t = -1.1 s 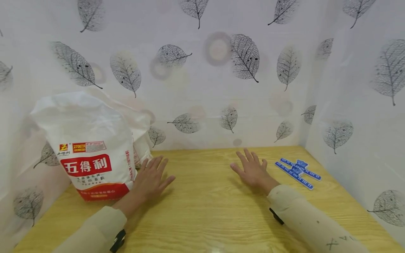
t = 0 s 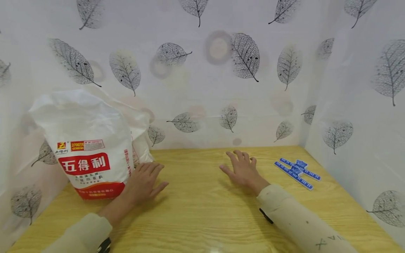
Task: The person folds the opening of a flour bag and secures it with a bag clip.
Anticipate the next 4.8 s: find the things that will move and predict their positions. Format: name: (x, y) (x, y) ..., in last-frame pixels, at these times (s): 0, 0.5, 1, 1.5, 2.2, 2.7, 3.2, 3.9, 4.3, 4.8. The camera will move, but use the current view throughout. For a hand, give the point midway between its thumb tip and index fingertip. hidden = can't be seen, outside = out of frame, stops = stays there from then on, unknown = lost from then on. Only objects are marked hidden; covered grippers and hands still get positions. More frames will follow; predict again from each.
left hand: (166, 175) (161, 175) (156, 177) (152, 176) (147, 174) (142, 169) (135, 167) (128, 166) (123, 167) (121, 169)
right hand: (223, 159) (219, 160) (214, 161) (210, 162) (203, 164) (197, 166) (194, 167) (190, 169) (184, 170) (181, 170)

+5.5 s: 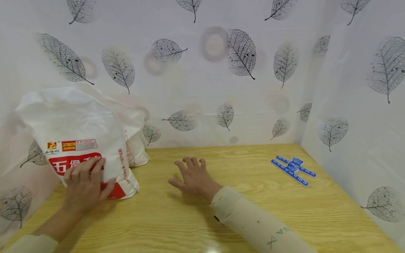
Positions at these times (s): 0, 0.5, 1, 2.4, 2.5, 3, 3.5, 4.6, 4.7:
left hand: (106, 170) (99, 174) (94, 176) (75, 180) (72, 178) (68, 175) (70, 175) (87, 183) (88, 183)
right hand: (171, 171) (168, 172) (167, 173) (158, 175) (157, 175) (152, 176) (144, 180) stops

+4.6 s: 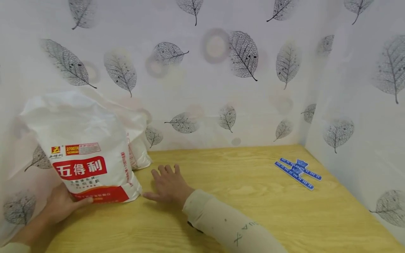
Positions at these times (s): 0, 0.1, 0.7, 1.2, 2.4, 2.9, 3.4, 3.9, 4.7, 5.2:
white flour bag with red label: (86, 150) (88, 151) (101, 149) (105, 149) (112, 148) (115, 148) (120, 148) (124, 147) (131, 145) (135, 144)
left hand: (90, 186) (91, 187) (103, 184) (103, 186) (111, 186) (114, 185) (118, 184) (121, 184) (127, 181) (130, 179)
right hand: (148, 183) (147, 184) (150, 187) (146, 187) (152, 188) (155, 187) (160, 185) (162, 183) (168, 184) (172, 183)

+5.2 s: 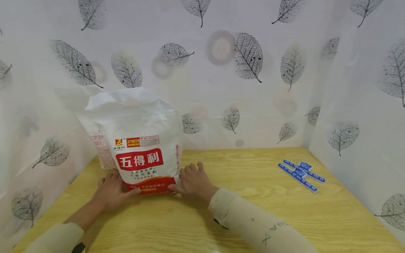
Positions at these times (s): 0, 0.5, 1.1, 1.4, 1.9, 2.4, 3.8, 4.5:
white flour bag with red label: (140, 143) (144, 143) (150, 142) (153, 141) (157, 141) (161, 140) (170, 140) (177, 140)
left hand: (135, 178) (138, 177) (144, 175) (146, 175) (150, 175) (153, 175) (162, 174) (168, 175)
right hand: (175, 182) (179, 181) (184, 180) (187, 180) (190, 180) (193, 179) (201, 179) (207, 179)

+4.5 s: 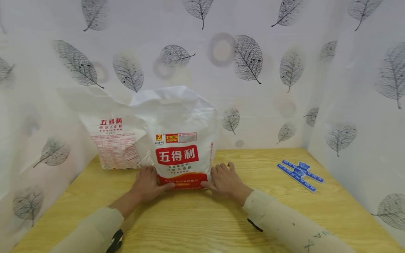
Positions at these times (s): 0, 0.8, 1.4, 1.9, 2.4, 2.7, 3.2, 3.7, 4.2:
white flour bag with red label: (178, 140) (183, 139) (186, 139) (189, 139) (190, 138) (190, 139) (195, 139) stops
left hand: (169, 175) (172, 173) (175, 174) (177, 174) (177, 175) (179, 174) (182, 175) (171, 159) (158, 125)
right hand: (207, 179) (210, 178) (214, 179) (215, 180) (216, 180) (216, 180) (220, 181) (220, 171) (226, 143)

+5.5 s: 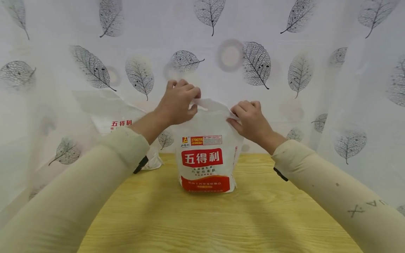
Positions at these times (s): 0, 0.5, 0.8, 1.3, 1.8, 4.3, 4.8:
blue bag clip: hidden hidden hidden hidden hidden (300, 181) (278, 152)
left hand: (199, 102) (215, 123) (208, 115) (199, 112) (195, 107) (199, 112) (199, 113)
right hand: (229, 118) (226, 127) (229, 122) (234, 128) (237, 127) (300, 177) (278, 147)

